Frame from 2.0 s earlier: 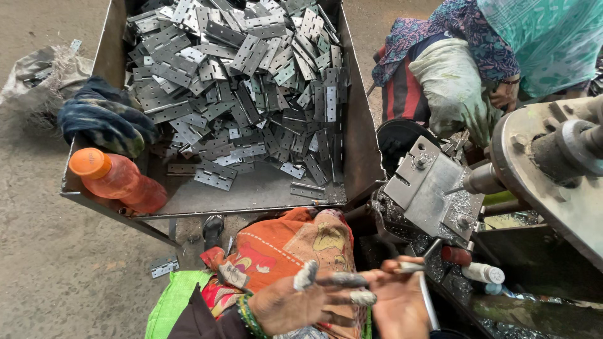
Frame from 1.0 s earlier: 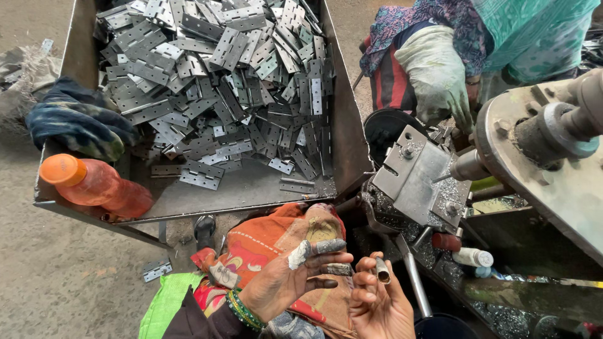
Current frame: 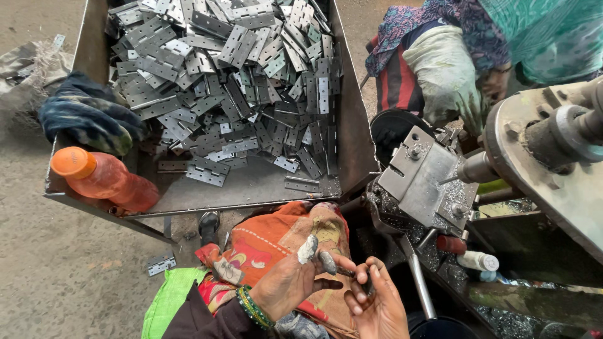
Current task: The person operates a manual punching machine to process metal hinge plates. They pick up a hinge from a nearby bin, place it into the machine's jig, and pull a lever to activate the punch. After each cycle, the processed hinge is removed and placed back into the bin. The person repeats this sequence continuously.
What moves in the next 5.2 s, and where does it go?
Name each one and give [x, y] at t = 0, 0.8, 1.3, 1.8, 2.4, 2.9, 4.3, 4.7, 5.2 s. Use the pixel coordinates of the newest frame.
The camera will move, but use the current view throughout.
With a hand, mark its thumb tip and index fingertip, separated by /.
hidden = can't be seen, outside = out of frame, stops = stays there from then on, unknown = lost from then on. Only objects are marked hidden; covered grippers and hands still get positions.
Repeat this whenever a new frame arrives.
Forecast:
left hand: [304, 246]/[342, 260] [298, 248]/[346, 239] [311, 253]/[350, 246] [333, 268]/[353, 249] [317, 260]/[347, 237] [318, 252]/[346, 240] [247, 212]/[232, 198] [232, 191]/[215, 178] [211, 173]/[183, 162]
right hand: [376, 267]/[369, 263] [357, 272]/[354, 260] [386, 267]/[382, 254] [366, 267]/[364, 253] [382, 265]/[378, 243] [382, 266]/[383, 249] [314, 267]/[310, 259] [317, 263]/[314, 255] [320, 262]/[315, 255]

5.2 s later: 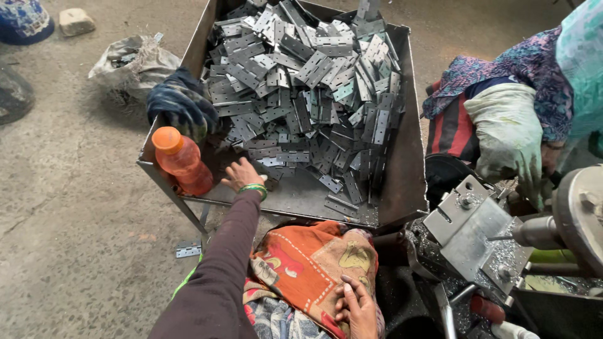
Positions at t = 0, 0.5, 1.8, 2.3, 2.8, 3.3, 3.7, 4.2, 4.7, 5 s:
steel hinge plate: [264, 174] [320, 182] [463, 242] [467, 243] [466, 244] [472, 238] [475, 234] [478, 227] [481, 222] [485, 220]
metal machine lever: [448, 315] [448, 315] [430, 321] [433, 320] [434, 318] [443, 318] [436, 319] [431, 319] [435, 320] [450, 325]
left hand: [264, 176]/[243, 160] [321, 190]/[321, 178] [461, 263]/[468, 244] [458, 259]/[468, 246] [458, 260]/[467, 247] [466, 254]/[474, 239] [468, 248]/[480, 233] [469, 240]/[482, 227] [479, 230]/[492, 220] [484, 245]/[495, 221]
right hand: [347, 288]/[342, 279] [343, 291]/[338, 281] [411, 324]/[419, 336] [413, 319]/[418, 334] [413, 319]/[417, 335] [419, 324]/[426, 338] [414, 323]/outside [408, 319]/[410, 337] [406, 320]/[405, 332] [417, 325]/[420, 338]

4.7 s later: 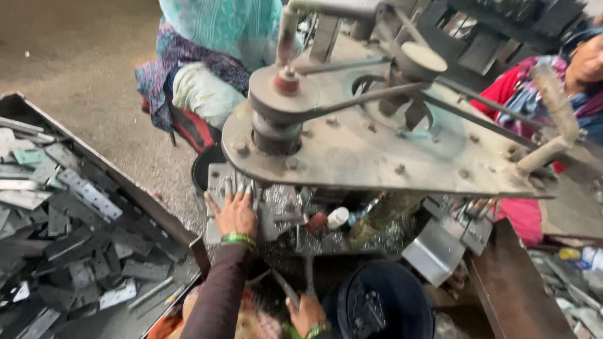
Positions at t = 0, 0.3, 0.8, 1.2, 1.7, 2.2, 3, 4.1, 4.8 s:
steel hinge plate: [247, 192] [243, 192] [264, 240] [253, 220] [252, 227] [251, 226] [246, 214] [244, 205] [243, 193]
left hand: [246, 203]/[247, 187] [256, 212]/[245, 189] [251, 253]/[258, 240] [273, 239]/[258, 227] [266, 246]/[251, 229] [270, 239]/[246, 222] [251, 233]/[248, 220] [247, 220]/[244, 212] [247, 206]/[247, 204]
right hand: [286, 301]/[296, 306] [291, 300]/[302, 301] [290, 297]/[301, 292] [289, 297]/[302, 297] [290, 297]/[302, 290] [288, 297]/[301, 295] [291, 298]/[303, 297] [293, 298]/[307, 301] [286, 304]/[299, 304]

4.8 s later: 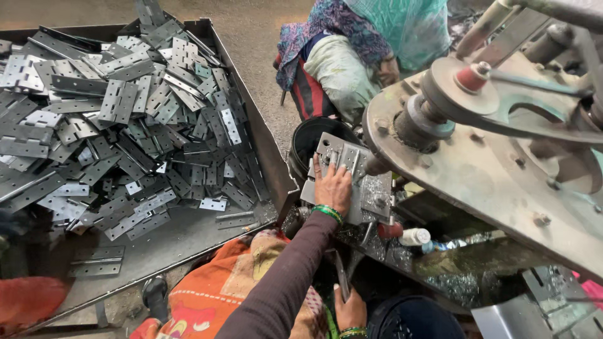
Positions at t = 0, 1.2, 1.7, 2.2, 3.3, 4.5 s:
steel hinge plate: [97, 262] [84, 273] [157, 262] [158, 261] [183, 230] [341, 196]
metal machine lever: [341, 278] hidden hidden [352, 266] [351, 274] [355, 270]
left hand: [347, 182]/[347, 179] [127, 259]/[89, 252] [164, 261]/[146, 244] [151, 257]/[134, 242] [180, 238]/[173, 227] [349, 216]/[342, 196]

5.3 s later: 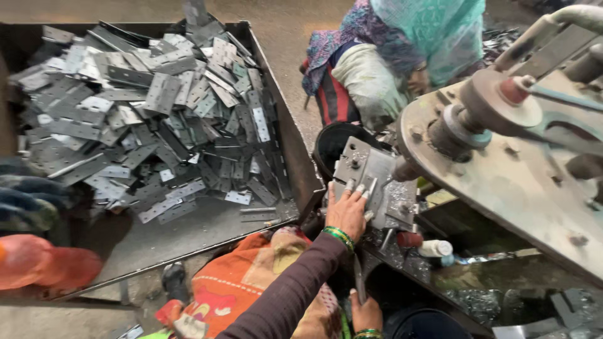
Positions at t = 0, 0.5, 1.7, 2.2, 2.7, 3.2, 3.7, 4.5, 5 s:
steel hinge plate: [364, 196] [368, 192] [369, 187] [371, 179] [371, 177] [371, 178] [372, 174] stops
metal machine lever: [359, 282] [362, 280] [362, 279] [369, 273] [369, 275] [371, 273] [362, 281] [369, 277] [357, 284]
left hand: [364, 214]/[365, 191] [366, 205]/[367, 193] [367, 197]/[368, 188] [365, 195]/[368, 194] [366, 192]/[367, 188] [367, 194]/[368, 193] [369, 185]/[371, 175] [366, 184]/[368, 176] [367, 178]/[372, 169]
right hand: [349, 287]/[359, 300] [357, 287]/[365, 296] [356, 288]/[366, 299] [361, 286]/[370, 295] [363, 287]/[371, 296] [363, 284]/[371, 293] [355, 287]/[364, 296] [363, 286]/[370, 296] [350, 288]/[359, 302]

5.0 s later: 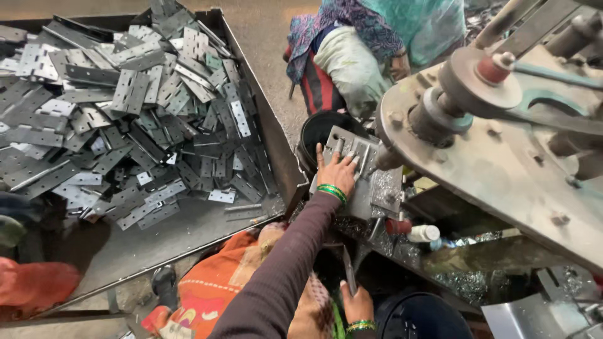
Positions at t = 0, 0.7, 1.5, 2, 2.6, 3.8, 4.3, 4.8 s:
steel hinge plate: [356, 160] [356, 217] [355, 198] [353, 192] [351, 186] [353, 181] [354, 170] [355, 164]
metal machine lever: [349, 273] [358, 268] [359, 270] [353, 272] [351, 272] [350, 273] [355, 271] [359, 266]
left hand: [352, 168]/[356, 157] [344, 222]/[353, 210] [363, 223]/[362, 201] [351, 211]/[354, 192] [350, 211]/[350, 188] [350, 198]/[351, 190] [350, 187]/[352, 182] [353, 178]/[354, 176]
right hand: [342, 278]/[351, 291] [354, 277]/[361, 283] [352, 278]/[359, 283] [347, 279]/[356, 290] [343, 278]/[352, 287] [345, 278]/[354, 285] [350, 278]/[358, 286] [355, 277]/[363, 287]

